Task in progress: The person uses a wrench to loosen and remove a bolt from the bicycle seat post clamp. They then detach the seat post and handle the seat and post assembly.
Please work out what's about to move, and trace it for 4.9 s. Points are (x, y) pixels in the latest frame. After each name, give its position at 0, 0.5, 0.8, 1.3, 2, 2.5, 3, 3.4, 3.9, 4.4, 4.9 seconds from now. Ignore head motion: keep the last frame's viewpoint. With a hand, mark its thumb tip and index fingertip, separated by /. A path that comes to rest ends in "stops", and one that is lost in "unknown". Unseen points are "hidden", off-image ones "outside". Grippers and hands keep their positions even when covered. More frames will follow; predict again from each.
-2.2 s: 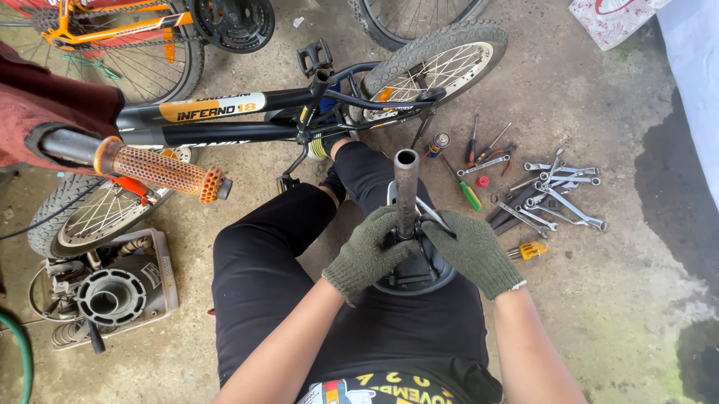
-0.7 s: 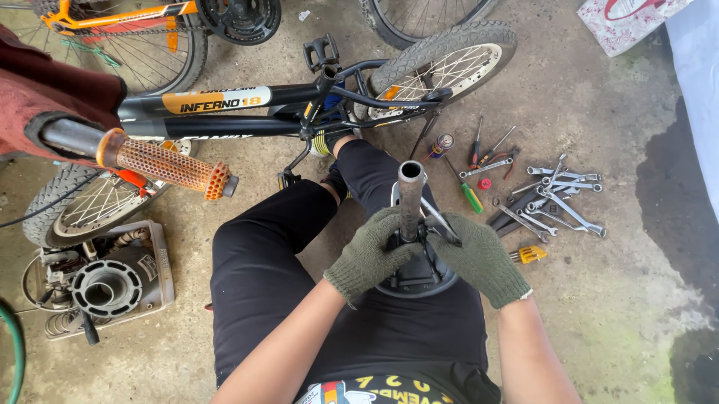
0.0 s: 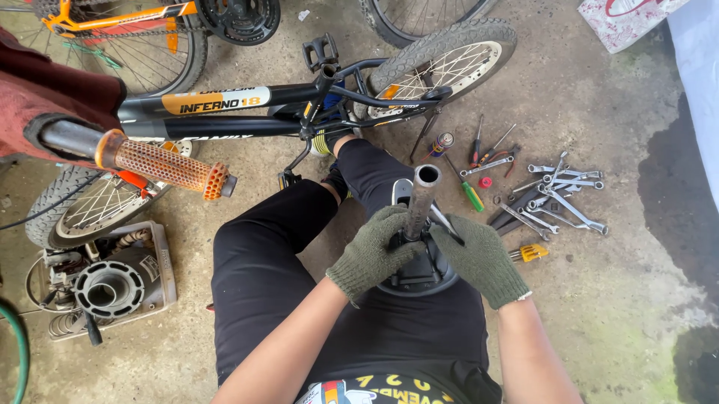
metal seat post tube: (420, 203) (418, 204) (415, 204) (417, 202) (399, 171) (399, 169) (399, 168) (413, 168) stops
silver offset ring wrench: (443, 220) (443, 219) (441, 220) (442, 219) (431, 203) (431, 203) (402, 158) (414, 152) (407, 153) (411, 159) (413, 161)
left hand: (425, 248)/(420, 219) (419, 238)/(420, 215) (425, 249)/(418, 218) (425, 250)/(418, 222) (397, 233)/(402, 205) (396, 229)/(396, 194) (402, 236)/(404, 204) (394, 239)/(395, 217) (392, 229)/(394, 215) (382, 230)/(381, 231) (377, 233)/(374, 233)
right hand: (435, 230)/(445, 229) (432, 238)/(444, 227) (434, 239)/(443, 228) (433, 237)/(441, 224) (426, 227)/(439, 229) (427, 228)/(444, 234) (388, 191)/(416, 201) (396, 181)/(415, 194) (398, 182)/(412, 192) stops

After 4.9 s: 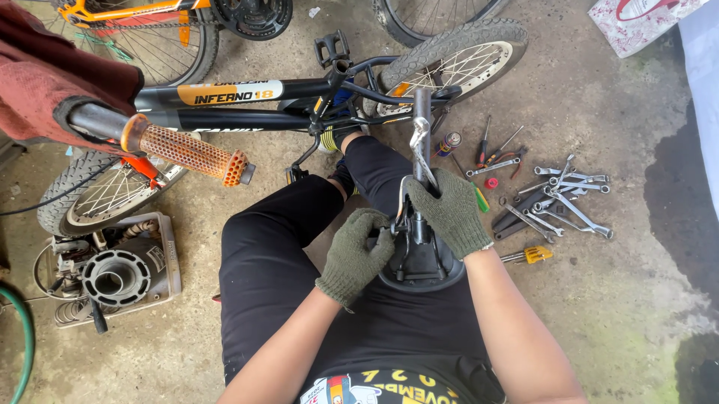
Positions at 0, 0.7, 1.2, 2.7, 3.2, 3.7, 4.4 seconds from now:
black bicycle saddle: (421, 255) (425, 254) (425, 255) (426, 254) (418, 244) (399, 231) (329, 207)
metal seat post tube: (421, 163) (428, 161) (430, 162) (437, 163) (462, 160) (516, 171) (399, 135)
silver offset ring wrench: (424, 157) (432, 158) (435, 159) (443, 165) (466, 190) (535, 195) (410, 145)
black seat post clamp: (418, 232) (423, 234) (425, 235) (427, 237) (434, 238) (442, 239) (344, 187)
small clamp bolt: (394, 229) (387, 242) (389, 241) hidden hidden hidden hidden
left hand: (386, 228)/(383, 227) (380, 247)/(380, 241) (386, 240)/(384, 235) (403, 245)/(388, 221) (413, 232)/(411, 218) (379, 232)/(379, 206) (306, 206)/(306, 193)
right hand: (409, 184)/(422, 185) (417, 185)/(428, 185) (416, 185)/(430, 188) (421, 188)/(433, 187) (426, 205)/(441, 195) (467, 207)/(475, 197) (376, 156)/(369, 155)

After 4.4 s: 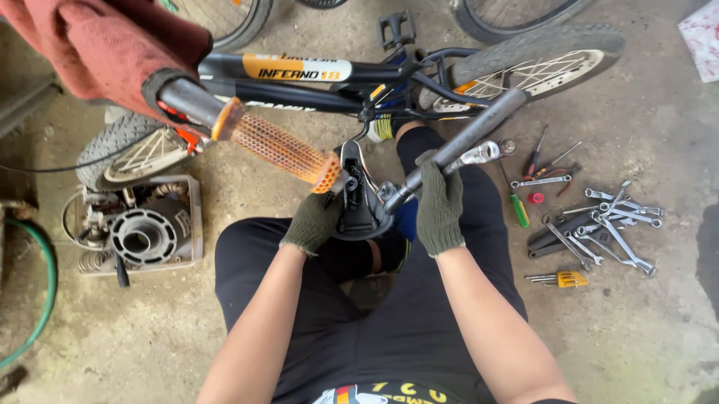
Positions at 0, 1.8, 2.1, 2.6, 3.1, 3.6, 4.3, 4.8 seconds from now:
black bicycle saddle: (358, 202) (362, 152) (352, 187) stops
metal seat post tube: (458, 146) (385, 201) (363, 245) (346, 259) (350, 258) (355, 258) (362, 251) (360, 253)
silver offset ring wrench: (470, 158) (410, 202) (380, 256) (432, 286) (427, 223) (401, 188) (392, 205) (390, 206)
black seat post clamp: (389, 193) (375, 134) (369, 167) (343, 190) (342, 212) (369, 213) (374, 218) (377, 219)
left hand: (339, 202)/(339, 187) (353, 128)/(370, 157) (377, 171)/(376, 169) (360, 225)/(359, 199) (362, 232)/(362, 202) (378, 234)/(365, 203) (388, 246)/(379, 263) (383, 252)/(367, 278)
right hand: (430, 166)/(421, 162) (372, 184)/(368, 172) (363, 236)/(354, 218) (403, 249)/(403, 225) (407, 228)/(426, 211) (382, 214)/(394, 212) (380, 220)/(378, 211) (371, 227)/(372, 217)

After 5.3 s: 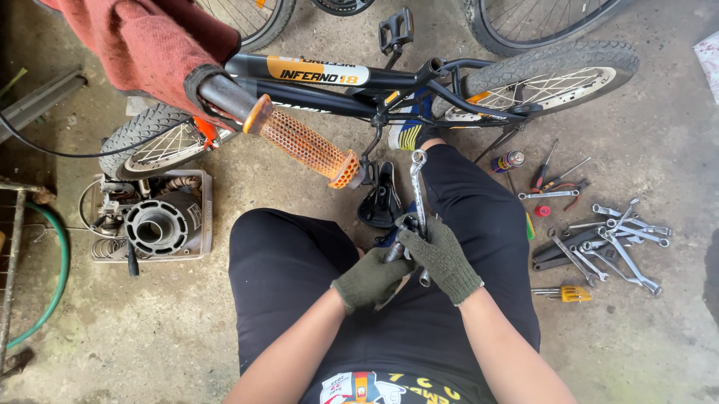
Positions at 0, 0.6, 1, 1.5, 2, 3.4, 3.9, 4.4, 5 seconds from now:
metal seat post tube: (391, 257) (395, 257) (393, 250) (391, 256) (395, 254) (408, 220) (411, 231) (406, 226) (408, 221)
silver offset ring wrench: (420, 213) (423, 216) (424, 212) (416, 208) (420, 200) (470, 173) (456, 181) (455, 182) (461, 175)
black seat post clamp: (406, 224) (411, 230) (409, 222) (412, 234) (419, 232) (443, 204) (443, 206) (440, 207) (443, 201)
left hand: (414, 263)/(394, 276) (411, 273)/(405, 281) (416, 247)/(397, 264) (410, 255)/(389, 272) (416, 257)/(396, 272) (417, 218)/(404, 227) (426, 245)/(425, 257) (419, 231)/(406, 240) (416, 225)/(407, 226)
right hand: (402, 232)/(403, 224) (403, 241)/(398, 228) (394, 226)/(403, 216) (399, 242)/(400, 230) (401, 238)/(405, 228) (436, 185)/(445, 184) (431, 203)/(428, 197) (417, 205)/(426, 196) (427, 196)/(434, 191)

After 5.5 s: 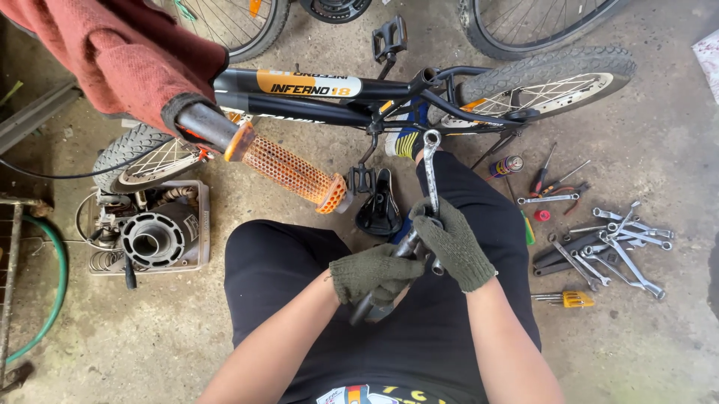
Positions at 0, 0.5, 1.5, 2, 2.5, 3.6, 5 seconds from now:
metal seat post tube: (385, 275) (403, 241) (405, 251) (395, 248) (388, 291) (381, 283) (363, 246)
silver offset ring wrench: (434, 198) (448, 193) (455, 194) (450, 191) (441, 199) (453, 194) (424, 210)
black seat post clamp: (428, 222) (438, 218) (444, 220) (437, 221) (430, 231) (435, 199) (394, 223)
left hand: (417, 267)/(409, 272) (422, 252)/(417, 254) (429, 268)/(419, 274) (420, 256)/(400, 271) (422, 291)/(397, 293) (374, 241)/(408, 267) (395, 228)/(387, 213)
right hand: (414, 215)/(415, 208) (420, 213)/(424, 205) (430, 216)/(425, 209) (415, 218)/(417, 209) (415, 223)/(412, 216) (468, 187)/(447, 209) (390, 248)/(415, 216)

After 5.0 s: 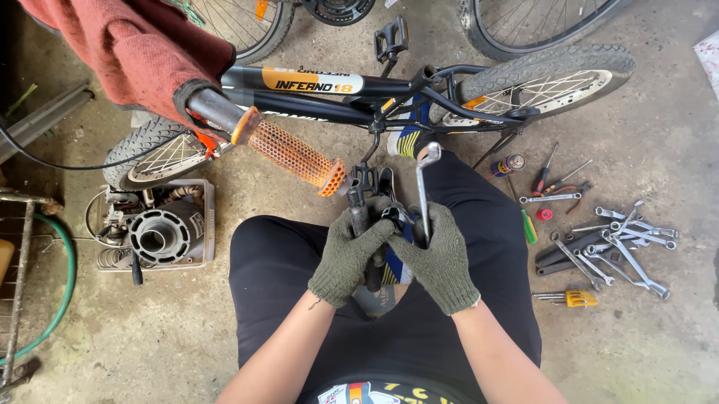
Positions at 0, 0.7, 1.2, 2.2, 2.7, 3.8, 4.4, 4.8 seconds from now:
metal seat post tube: (364, 238) (364, 235) (358, 249) (350, 242) (328, 204) (363, 239) (379, 232) (387, 234)
silver offset ring wrench: (424, 202) (425, 213) (419, 213) hidden hidden (310, 202) stops
black seat post clamp: (395, 217) (394, 215) (371, 211) (352, 201) (344, 197) (376, 208) (356, 190) (351, 187)
left hand: (396, 220)/(388, 206) (396, 225)/(387, 211) (357, 214)/(362, 207) (331, 196)/(338, 206) (340, 189)/(345, 199) (383, 209)/(374, 206) (356, 200)/(355, 177) (337, 184)/(347, 163)
right hand: (391, 241)/(416, 210) (397, 221)/(410, 221) (409, 226)/(403, 222) (361, 210)/(358, 195) (358, 208)/(356, 188) (370, 248)/(377, 208) (386, 271)/(386, 252) (396, 272)/(401, 241)

